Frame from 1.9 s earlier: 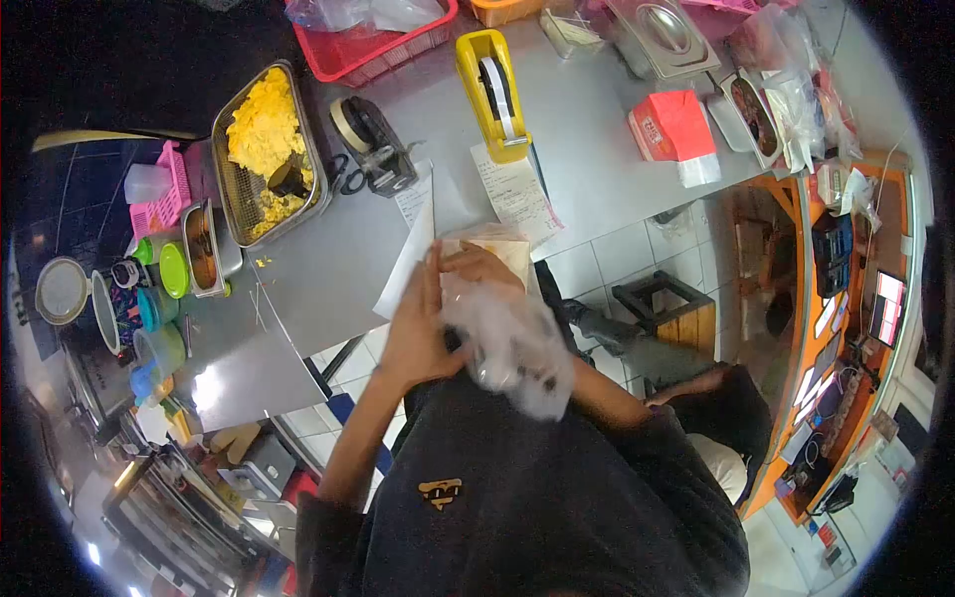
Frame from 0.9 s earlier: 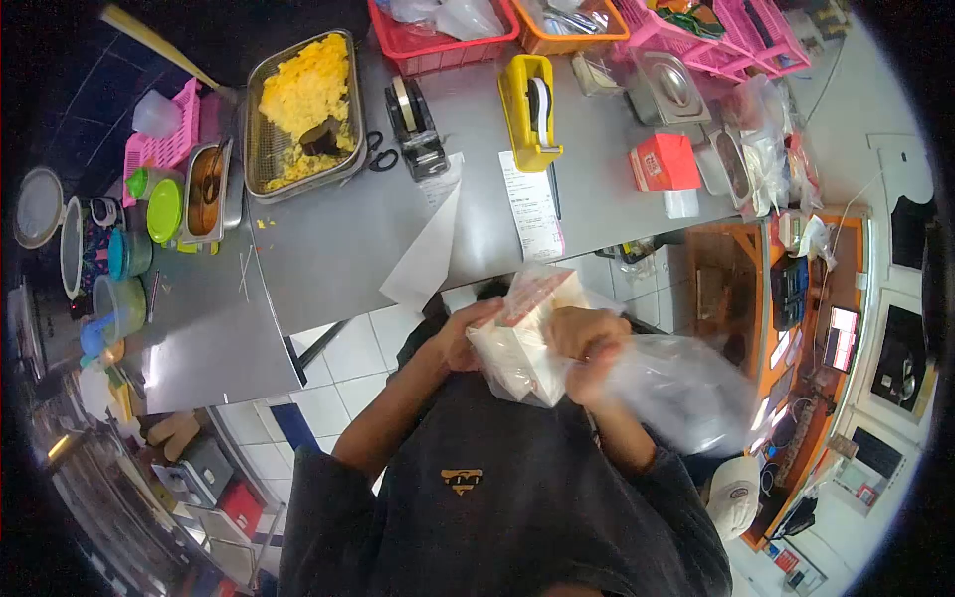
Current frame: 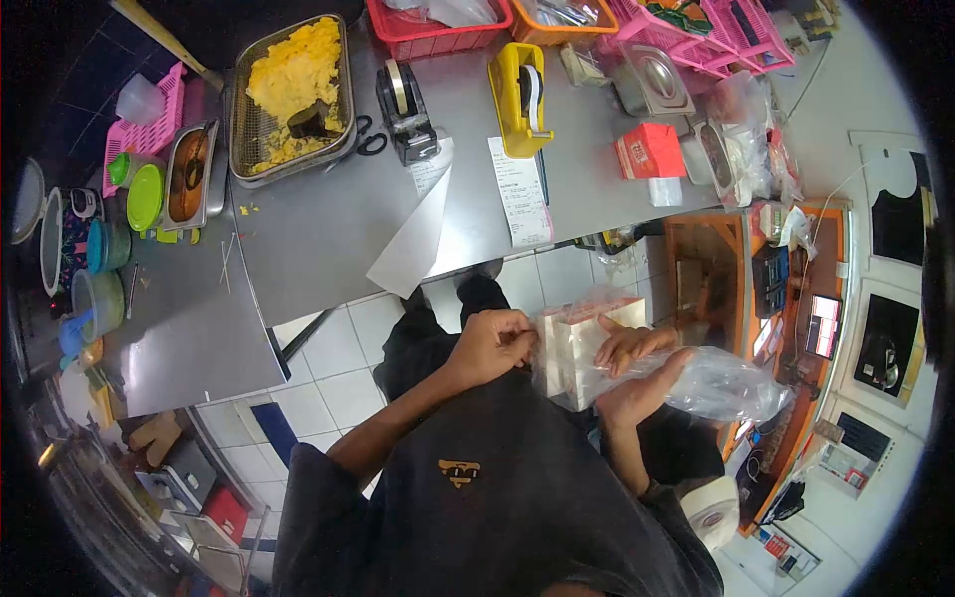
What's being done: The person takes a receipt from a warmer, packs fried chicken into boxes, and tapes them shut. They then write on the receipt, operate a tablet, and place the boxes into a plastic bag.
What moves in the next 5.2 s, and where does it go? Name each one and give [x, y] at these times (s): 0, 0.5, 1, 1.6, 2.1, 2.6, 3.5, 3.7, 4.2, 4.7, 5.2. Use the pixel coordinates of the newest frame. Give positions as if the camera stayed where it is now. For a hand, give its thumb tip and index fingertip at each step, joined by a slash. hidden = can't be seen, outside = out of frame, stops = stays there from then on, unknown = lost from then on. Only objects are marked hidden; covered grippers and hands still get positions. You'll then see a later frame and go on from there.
clear plastic bag of food boxes: [592, 351] [592, 341] [639, 336] [684, 282] [682, 244] [656, 188] [611, 187] [613, 183] [610, 180] [609, 179] [647, 171]
left hand: [531, 333]/[536, 337] [536, 291]/[568, 316] [598, 354]/[613, 278] [651, 316]/[656, 232] [639, 261]/[633, 242] [639, 237]/[615, 149] [593, 179]/[609, 145] [620, 63]/[619, 62] [591, 58]/[587, 58] [604, 52]/[601, 51] [630, 148]/[629, 143]
right hand: [695, 344]/[641, 349] [731, 353]/[667, 367] [755, 275]/[724, 308] [780, 230]/[753, 259] [766, 197]/[744, 230] [694, 174]/[673, 196] [603, 184]/[599, 186] [594, 191]/[598, 173] [596, 190]/[594, 172] [599, 174]/[595, 169] [633, 149]/[630, 149]

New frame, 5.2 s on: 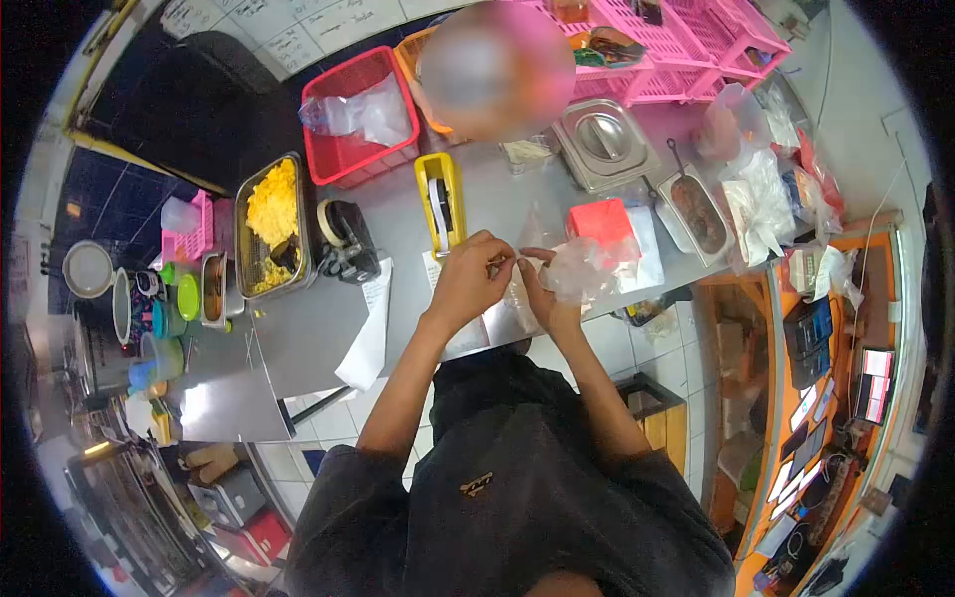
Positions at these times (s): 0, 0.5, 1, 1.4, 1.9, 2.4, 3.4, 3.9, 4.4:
clear plastic bag of food boxes: [549, 276] [546, 283] [567, 279] [577, 276] [544, 253] stops
left hand: [512, 260]/[510, 253] [506, 249]/[505, 249] [538, 301]/[538, 298] [556, 306]/[549, 305] [546, 291]/[545, 285] [557, 312]/[558, 303] stops
right hand: [523, 256]/[528, 253] [538, 259]/[536, 253] [544, 275]/[542, 253] [552, 271]/[555, 253] [559, 295]/[565, 289] [568, 296]/[566, 288] stops

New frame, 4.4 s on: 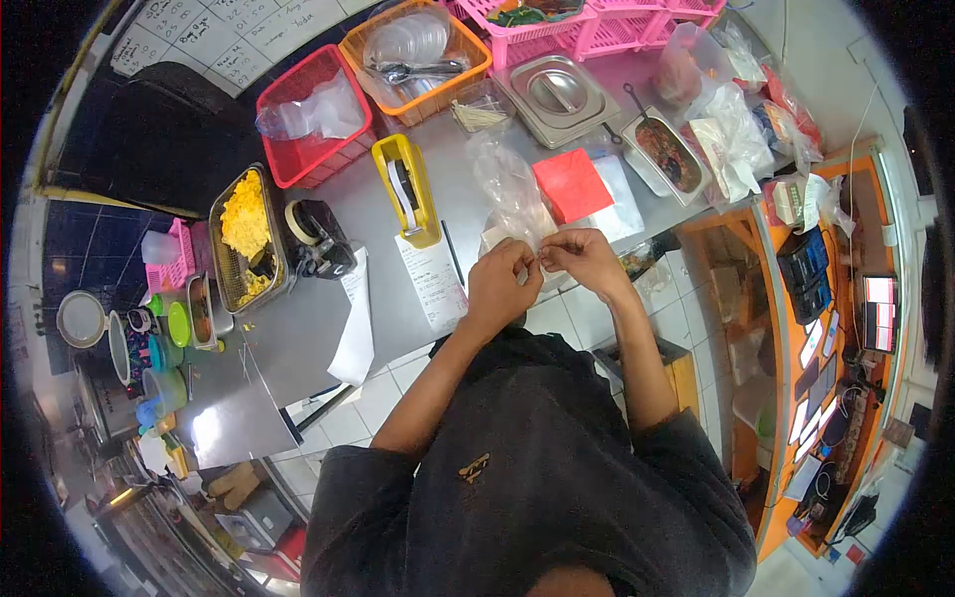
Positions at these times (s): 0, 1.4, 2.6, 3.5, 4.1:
clear plastic bag of food boxes: [512, 212] [506, 220] [510, 236] stops
white printed order receipt: [433, 278] [433, 278] [415, 299] [369, 273] [349, 283]
left hand: [534, 263]/[528, 262] [528, 271]/[521, 269] [395, 290]/[393, 303] [385, 281]/[357, 272] [363, 279]/[362, 270]
right hand: [546, 247]/[541, 244] [533, 245]/[536, 247] [420, 266]/[437, 260] [314, 252]/[326, 253] [364, 313]/[370, 314]

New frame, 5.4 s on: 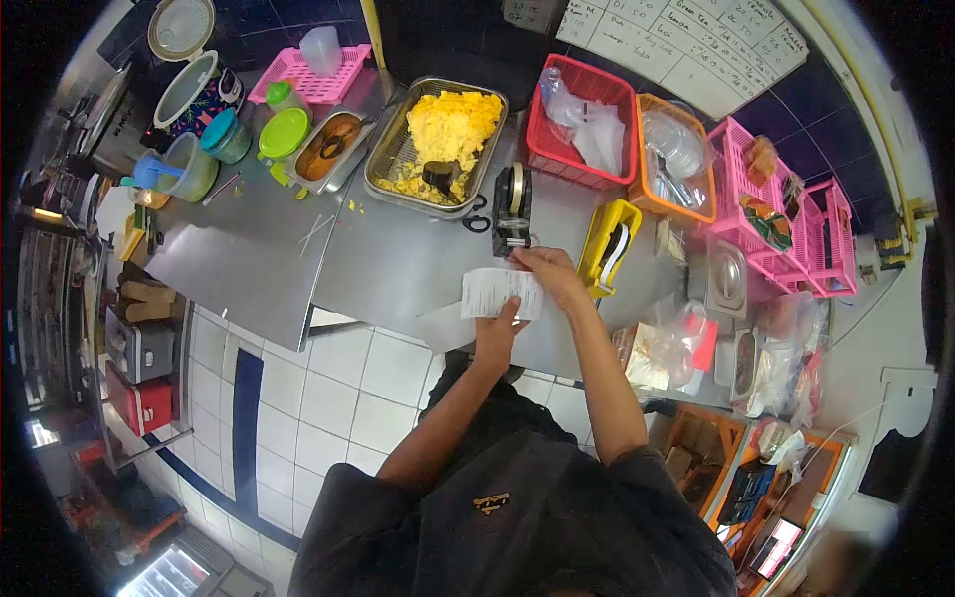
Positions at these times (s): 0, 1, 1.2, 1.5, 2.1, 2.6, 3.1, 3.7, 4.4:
white printed order receipt: [498, 293] [538, 344] [603, 391] [663, 377] [641, 379] [636, 374] [618, 371] [625, 371] [631, 381]
left hand: [517, 294]/[508, 280] [550, 365]/[549, 364] [593, 408]/[583, 407] [640, 388]/[647, 372] [616, 350]/[616, 340] [614, 355]/[615, 345] [611, 335]/[613, 338] [610, 332]/[613, 346] [627, 302]/[621, 286]
right hand: [516, 247]/[514, 256] [592, 324]/[593, 322] [648, 391]/[649, 386] [690, 366]/[691, 363] [683, 375]/[684, 368] [680, 372]/[667, 372] [664, 373]/[650, 361] [655, 383]/[644, 374] [738, 425]/[746, 424]

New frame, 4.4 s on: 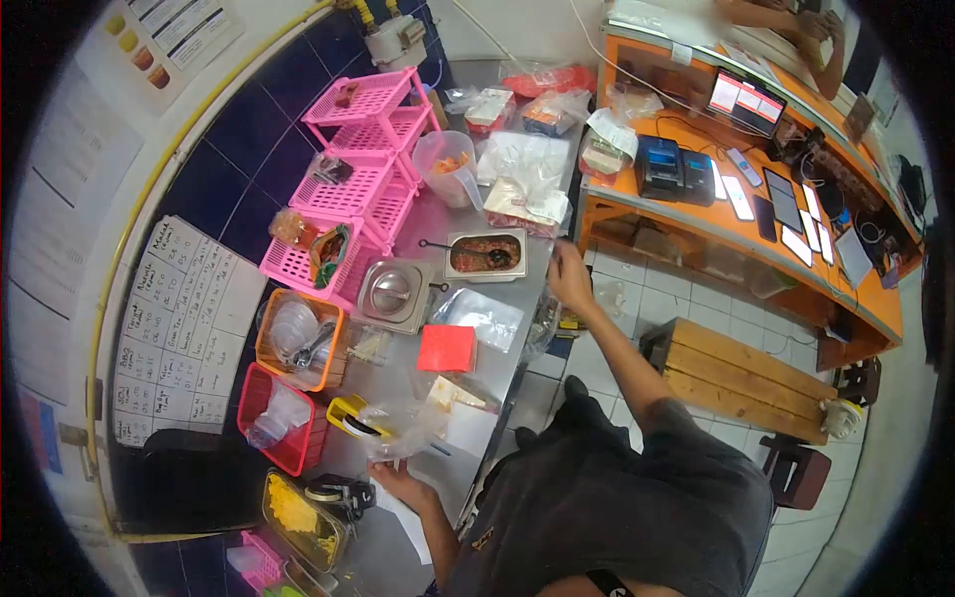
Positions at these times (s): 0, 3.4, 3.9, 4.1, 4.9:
right hand: [553, 260]/[555, 242] [612, 465]/[608, 462] unknown

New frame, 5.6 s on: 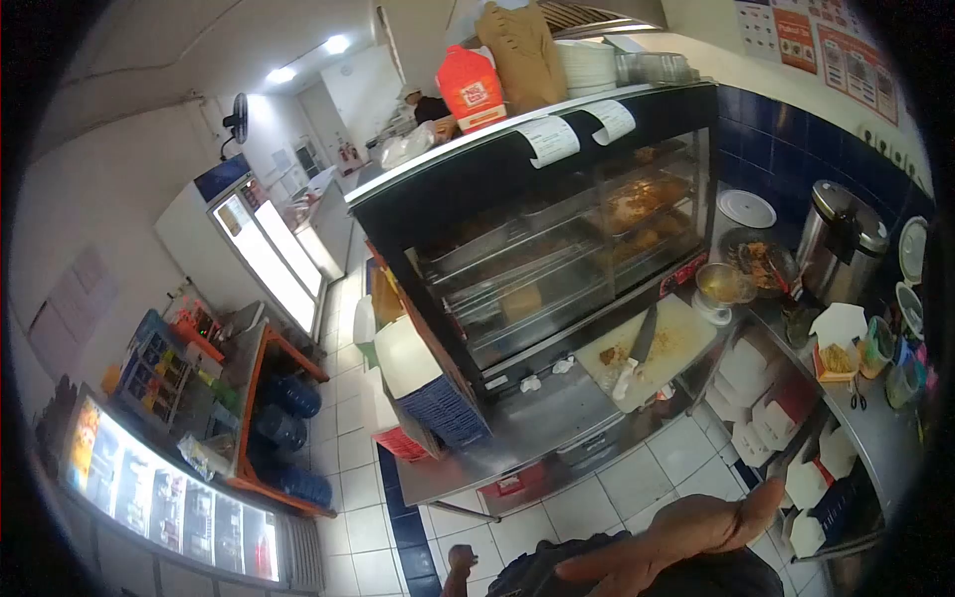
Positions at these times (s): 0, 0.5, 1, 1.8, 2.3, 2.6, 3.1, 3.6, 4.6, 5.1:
left hand: [476, 553]/[471, 553] [492, 562]/[485, 561] [497, 552]/[491, 548] [730, 546]/[722, 547] unknown
right hand: [721, 445]/[558, 591] [679, 471]/[557, 522] [738, 521]/[606, 547] unknown

